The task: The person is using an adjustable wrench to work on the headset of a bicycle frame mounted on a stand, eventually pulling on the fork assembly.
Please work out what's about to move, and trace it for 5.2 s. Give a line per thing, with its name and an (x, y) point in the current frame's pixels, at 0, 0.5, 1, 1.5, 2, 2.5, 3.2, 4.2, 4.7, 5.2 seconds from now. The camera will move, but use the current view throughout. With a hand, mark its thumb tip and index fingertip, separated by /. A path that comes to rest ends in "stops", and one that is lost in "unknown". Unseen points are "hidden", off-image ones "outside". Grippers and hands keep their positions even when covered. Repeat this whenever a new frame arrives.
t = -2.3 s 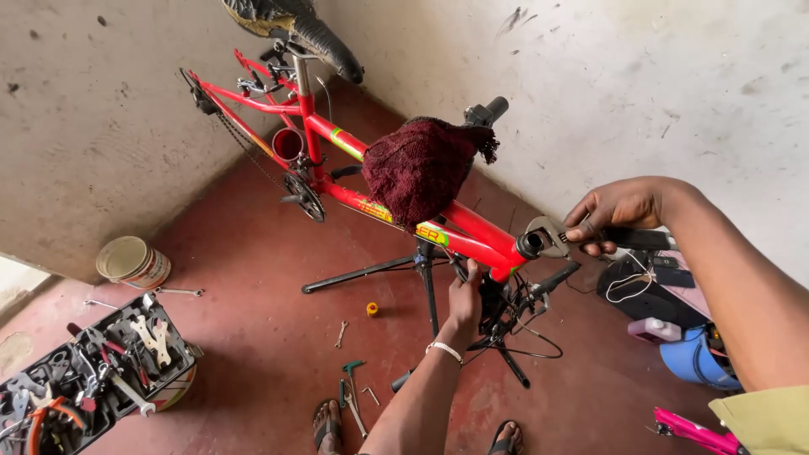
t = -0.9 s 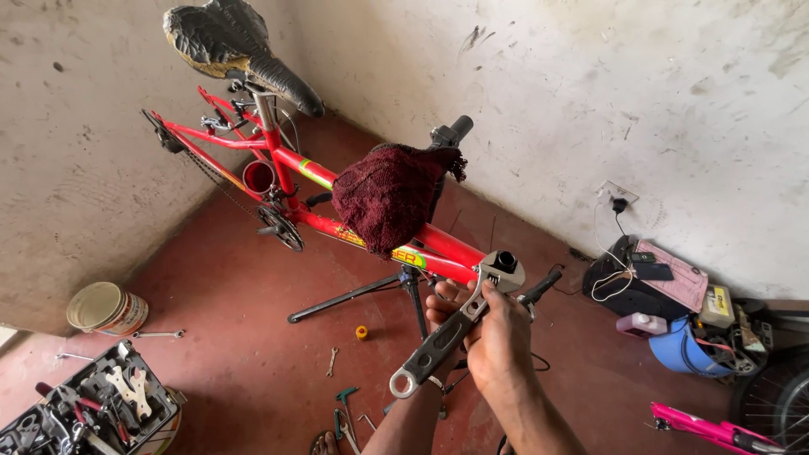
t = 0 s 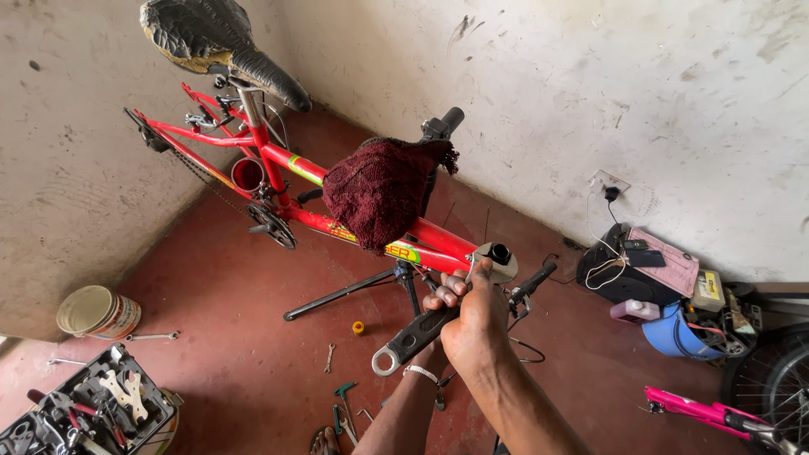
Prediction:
adjustable wrench with black grip: (442, 316) (476, 335) (563, 278) (550, 222) (563, 338) (488, 339) (460, 330) (528, 340) (529, 347) (492, 341)
right hand: (493, 259)/(467, 276) (497, 262)/(480, 285) (519, 265)/(541, 275) (526, 247)/(534, 242) (553, 299)/(537, 303) (498, 293)/(485, 299) (483, 284)/(471, 287) (513, 289)/(495, 296) (516, 298)/(499, 304) (500, 283)/(482, 296)

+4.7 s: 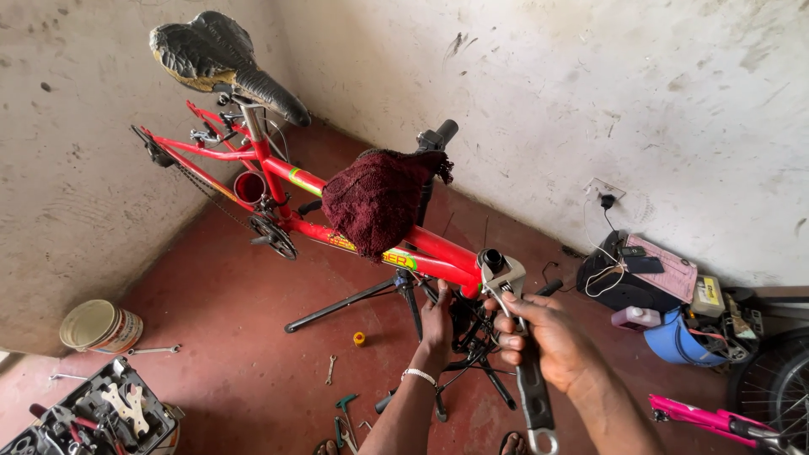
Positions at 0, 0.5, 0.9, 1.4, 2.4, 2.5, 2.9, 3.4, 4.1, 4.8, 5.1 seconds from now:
adjustable wrench with black grip: (522, 346) (486, 341) (544, 328) (542, 230) (473, 336) (469, 336) (524, 336) (537, 231) (560, 318) (495, 346) (484, 334)
left hand: (440, 282)/(458, 295) (436, 278)/(463, 298) (446, 278)/(456, 303) (445, 275)/(454, 301) (436, 279)/(454, 295) (441, 283)/(454, 298) (439, 280)/(455, 297) (449, 268)/(457, 294) (445, 266)/(453, 294) (437, 281)/(447, 296) (448, 273)/(458, 291)
right hand: (509, 299)/(492, 305) (492, 284)/(476, 298) (512, 283)/(516, 303) (526, 243)/(526, 243) (486, 292)/(475, 297) (485, 293)/(472, 293) (509, 291)/(492, 292) (525, 240)/(513, 232) (547, 283)/(541, 271) (497, 298)/(487, 302) (492, 279)/(477, 288)

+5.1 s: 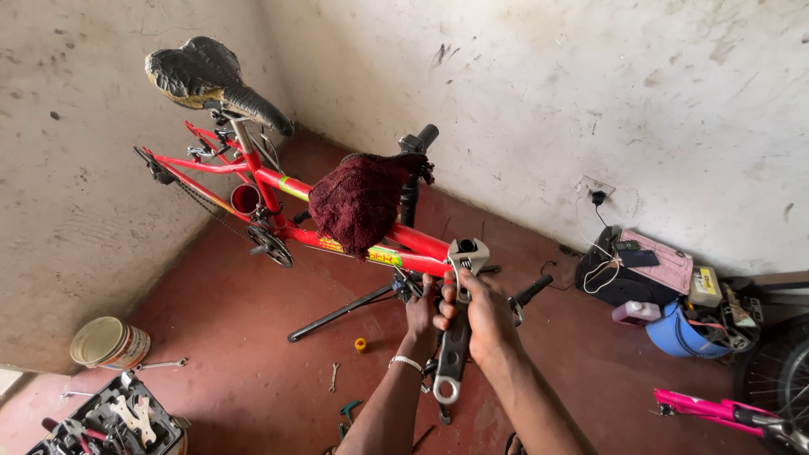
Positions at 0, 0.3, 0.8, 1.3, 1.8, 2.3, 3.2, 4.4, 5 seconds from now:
adjustable wrench with black grip: (458, 318) (474, 315) (543, 261) (497, 331) (444, 316) (467, 319) (545, 292) (402, 286) (397, 279)
left hand: (431, 269)/(442, 286) (430, 267)/(435, 291) (432, 269)/(431, 289) (425, 271)/(425, 292) (429, 271)/(429, 292) (427, 269)/(425, 290) (422, 285)/(426, 297) (407, 293)/(412, 285) (403, 302)/(396, 287)
right hand: (463, 266)/(450, 275) (464, 267)/(456, 278) (520, 245)/(525, 247) (488, 289)/(482, 299) (447, 268)/(442, 282) (464, 271)/(460, 284) (525, 265)/(518, 272) (434, 263)/(420, 266) (430, 258)/(414, 258)

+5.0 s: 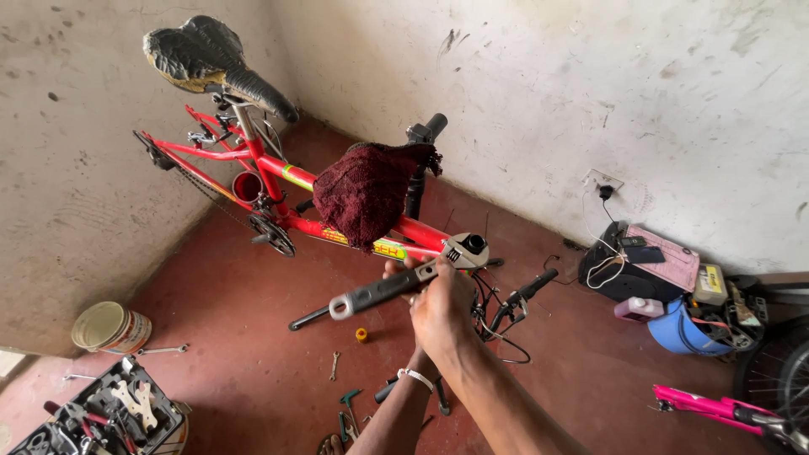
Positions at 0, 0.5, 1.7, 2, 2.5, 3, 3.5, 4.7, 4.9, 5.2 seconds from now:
adjustable wrench with black grip: (411, 278) (520, 315) (539, 237) (551, 268) (548, 232) (500, 199) (432, 155) (459, 322) (457, 321) (538, 307)
left hand: (412, 297)/(405, 282) (456, 293)/(451, 306) (454, 294)/(455, 310) (453, 292)/(455, 308) (455, 295)/(459, 307) stops
right hand: (446, 257)/(429, 257) (502, 274)/(502, 289) (521, 238)/(514, 235) (534, 261)/(529, 267) (530, 234)/(524, 237) (500, 209)/(499, 215) (444, 204)/(451, 203) (476, 273)/(457, 285) (473, 272)/(455, 286) (510, 270)/(504, 285)

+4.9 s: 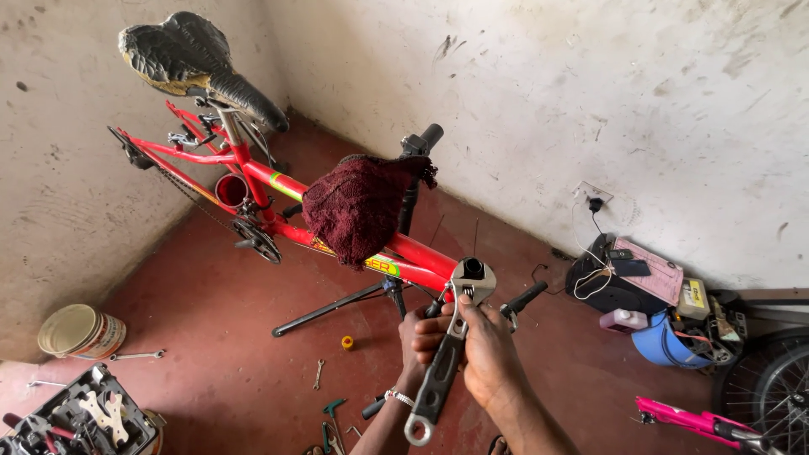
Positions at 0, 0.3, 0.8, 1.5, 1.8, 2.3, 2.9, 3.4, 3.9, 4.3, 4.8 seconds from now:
adjustable wrench with black grip: (449, 346) (532, 331) (540, 260) (474, 351) (473, 348) (534, 302) (534, 309) (529, 305) (458, 394) (431, 410) (462, 421)
small black-handled screwdriver: (436, 305) (437, 307) (440, 305) (439, 307) (438, 306) (436, 306) (395, 365) (408, 348) (414, 345) (396, 375) (402, 386)
black bicycle fork: hidden (452, 326) (452, 333) (451, 337) (450, 339) (449, 342) stops
left hand: (441, 322)/(445, 328) (441, 317)/(443, 323) (445, 312)/(447, 325) (443, 327)/(445, 327) (441, 325)/(445, 323) (446, 316)/(444, 327) (385, 369)/(400, 375) (407, 358)/(405, 347) (406, 358)/(416, 349) (384, 384)/(395, 374) (383, 373)/(395, 356)
right hand: (466, 295)/(447, 309) (504, 292)/(497, 306) (520, 259)/(522, 259) (479, 298)/(468, 309) (475, 291)/(465, 301) (501, 282)/(511, 284) (503, 279)/(505, 295) (498, 275)/(499, 293) (419, 372)/(431, 371) (408, 380)/(415, 390) (438, 401)/(439, 407)

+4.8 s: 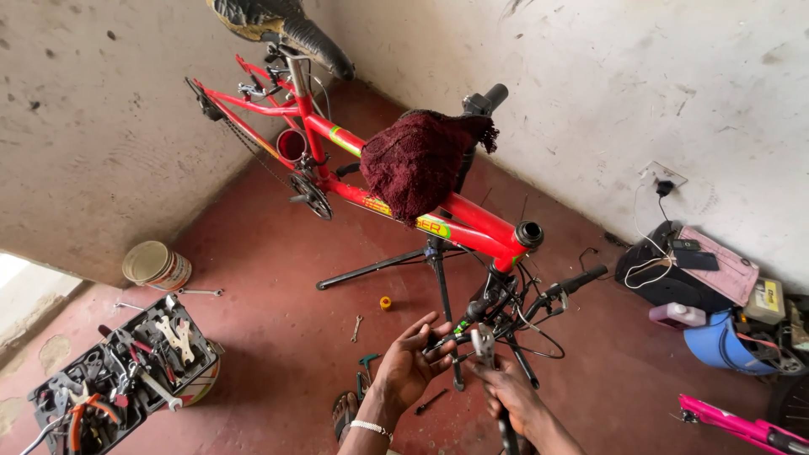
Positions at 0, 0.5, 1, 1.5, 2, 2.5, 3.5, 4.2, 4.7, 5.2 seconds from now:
adjustable wrench with black grip: (496, 385) (526, 384) (522, 358) (521, 317) (551, 315) (575, 305) (569, 189) (533, 164) (600, 202) (578, 295)
small black-handled screwdriver: (440, 344) (438, 318) (379, 303) stops
left hand: (422, 329)/(434, 315) (434, 307)/(446, 296) (509, 290)/(511, 281) (524, 250)/(522, 267) (541, 249)/(532, 260) (542, 259)/(513, 258) (559, 238)/(524, 220) (529, 219)/(525, 222) (523, 217)/(517, 225) (521, 212)/(517, 230)
right hand: (473, 363)/(473, 369) (499, 359)/(497, 366) (527, 322)/(504, 325) (526, 279)/(508, 278) (557, 330)/(537, 334) (596, 337)/(586, 326) (609, 148)/(618, 144) (535, 126)/(545, 110) (624, 187)/(658, 182) (620, 351)/(621, 345)

